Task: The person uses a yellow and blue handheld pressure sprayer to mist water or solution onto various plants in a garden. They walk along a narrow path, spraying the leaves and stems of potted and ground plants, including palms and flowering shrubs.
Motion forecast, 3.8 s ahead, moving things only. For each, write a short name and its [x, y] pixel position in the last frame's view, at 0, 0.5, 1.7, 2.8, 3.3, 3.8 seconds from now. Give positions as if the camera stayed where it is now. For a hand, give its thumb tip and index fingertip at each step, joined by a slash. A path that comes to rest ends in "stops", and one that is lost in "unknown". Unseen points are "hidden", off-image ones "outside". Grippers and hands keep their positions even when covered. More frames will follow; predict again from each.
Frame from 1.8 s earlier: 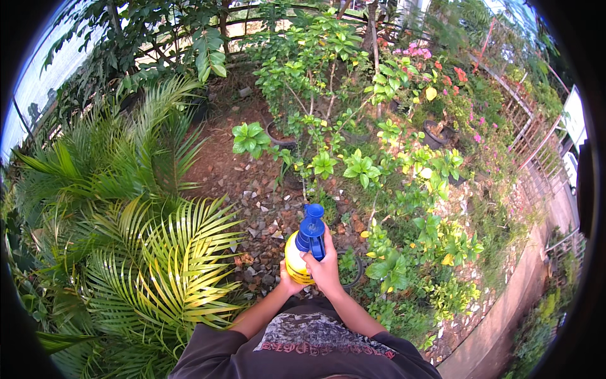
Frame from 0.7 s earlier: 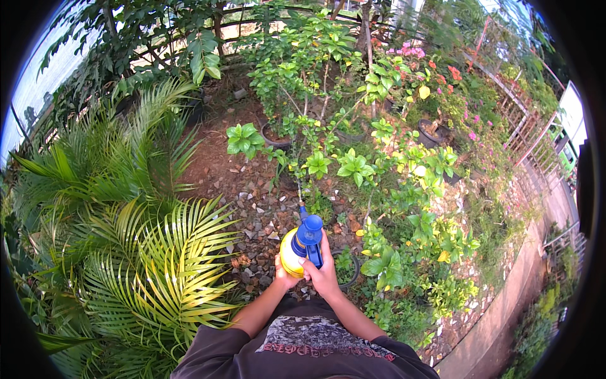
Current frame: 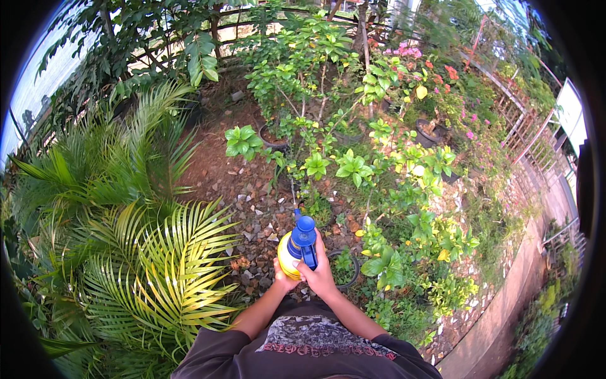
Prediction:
yellow and blue pressure sprayer: [296, 250] [301, 264] [319, 287] [250, 216] [244, 183] [224, 139]
left hand: [275, 254]/[298, 250] [282, 274]/[306, 272] [300, 297]/[321, 297] [240, 225]/[252, 224] [232, 189]/[247, 193] [225, 147]/[233, 149]
right hand: [296, 263]/[315, 231] [298, 257]/[314, 234] [333, 259]/[329, 259] [250, 197]/[255, 191] [246, 171]/[255, 167] [217, 124]/[228, 122]

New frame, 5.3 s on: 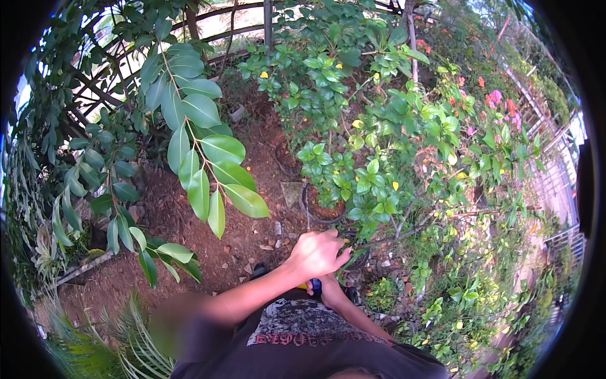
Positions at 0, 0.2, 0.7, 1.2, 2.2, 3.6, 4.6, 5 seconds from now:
yellow and blue pressure sprayer: [310, 285] [299, 275] [259, 257] [258, 270] [286, 303] [275, 259] [279, 262] [288, 266]
left hand: [347, 252]/[332, 252] [325, 253]/[314, 254] [297, 217]/[286, 219] [290, 248]/[278, 242] [321, 279]/[306, 275] [264, 263]/[279, 266] [264, 262]/[283, 270] [271, 265]/[284, 279]
right hand: [314, 268]/[309, 268] [303, 260]/[299, 261] [270, 259]/[280, 245] [267, 257]/[265, 256] [295, 284]/[291, 286] [269, 246]/[295, 230] [277, 249]/[302, 231] [292, 248]/[315, 242]

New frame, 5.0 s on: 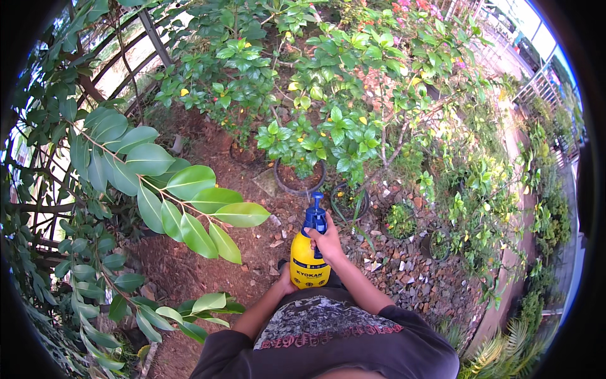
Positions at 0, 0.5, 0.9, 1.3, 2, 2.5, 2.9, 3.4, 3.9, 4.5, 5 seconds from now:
yellow and blue pressure sprayer: [312, 248] [323, 253] [333, 256] [354, 243] [385, 225] [386, 215] [365, 205] [343, 194] [340, 193] [353, 198] [361, 206]
left hand: [295, 257]/[314, 261] [301, 259]/[317, 272] [314, 252]/[326, 269] [334, 239]/[351, 247] [363, 221]/[379, 223] [362, 214]/[377, 215] [345, 206]/[362, 214] [325, 202]/[336, 208] [322, 200]/[327, 208] [332, 205]/[345, 213] [342, 211]/[355, 218]
right hand: [306, 231]/[322, 212] [330, 230]/[346, 222] [347, 242]/[364, 235] [363, 244]/[386, 227] [396, 226]/[409, 204] [399, 218]/[415, 192] [375, 206]/[397, 177] [344, 188]/[373, 167] [340, 187]/[372, 168] [355, 197]/[382, 173] [367, 208]/[392, 184]

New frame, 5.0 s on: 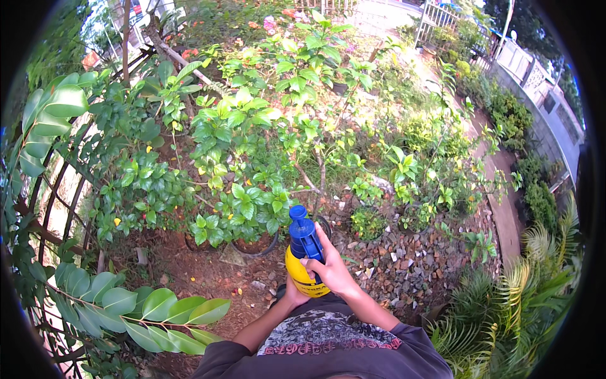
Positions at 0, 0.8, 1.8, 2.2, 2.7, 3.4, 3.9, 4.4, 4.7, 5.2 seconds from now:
yellow and blue pressure sprayer: [305, 254] [304, 254] [330, 269] [344, 280] [340, 277] [331, 280] [308, 293] [307, 296] [326, 301] [338, 305]
left hand: [295, 263]/[310, 262] [290, 261]/[308, 259] [314, 263]/[330, 270] [366, 245]/[365, 246] [388, 234]/[374, 237] [378, 243]/[363, 244] [345, 275]/[333, 273] [348, 273]/[333, 273] [375, 277]/[359, 268] [374, 279]/[359, 276]
right hand: [303, 262]/[319, 224] [302, 263]/[317, 224] [333, 260]/[343, 238] [342, 283]/[361, 253] [334, 279]/[349, 259] [328, 281]/[340, 267] [314, 284]/[321, 278] [311, 289]/[324, 278] [327, 298]/[341, 284] [340, 295]/[349, 282]

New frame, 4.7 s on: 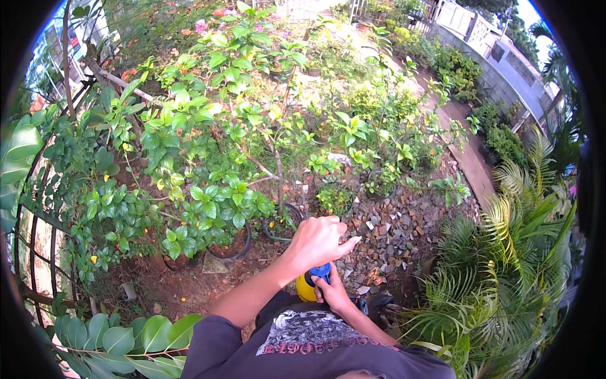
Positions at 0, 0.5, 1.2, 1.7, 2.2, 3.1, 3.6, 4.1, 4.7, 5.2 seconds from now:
yellow and blue pressure sprayer: [312, 280] [325, 281] [320, 269] [321, 274] [322, 274] [316, 276] [309, 283] [304, 288] [307, 272] [302, 260]
left hand: [352, 243]/[334, 238] [353, 246]/[337, 246] [332, 231]/[325, 227] [355, 245]/[347, 242] [360, 240]/[348, 245] [367, 236]/[349, 234] [353, 252]/[340, 249] [340, 276]/[331, 272] [338, 246]/[331, 247] [332, 230]/[331, 223]
right hand: [313, 278]/[323, 260] [325, 271]/[330, 257] [313, 256]/[317, 247] [325, 264]/[335, 252] [323, 267]/[334, 256] [315, 278]/[331, 264] [312, 279]/[326, 266] [313, 279]/[316, 275] [303, 272]/[331, 251] [305, 254]/[330, 236]

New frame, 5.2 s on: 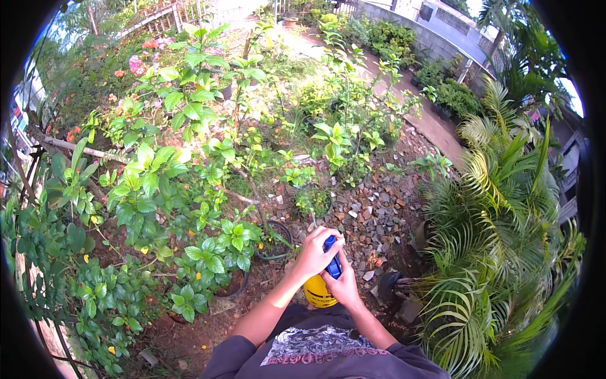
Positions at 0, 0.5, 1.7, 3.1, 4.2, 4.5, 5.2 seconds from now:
yellow and blue pressure sprayer: [322, 280] [320, 275] [370, 271] [326, 263] [322, 249] [321, 251] [307, 258]
left hand: [342, 242]/[337, 235] [336, 237]/[338, 227] [374, 232]/[372, 216] [348, 236]/[347, 224] [333, 227]/[333, 222] [331, 228]/[333, 223] [327, 232]/[328, 227]
right hand: [322, 272]/[337, 246] [321, 268]/[338, 242] [362, 259]/[373, 231] [322, 257]/[347, 235] [307, 250]/[335, 226] [306, 252]/[332, 229] [302, 251]/[329, 231]

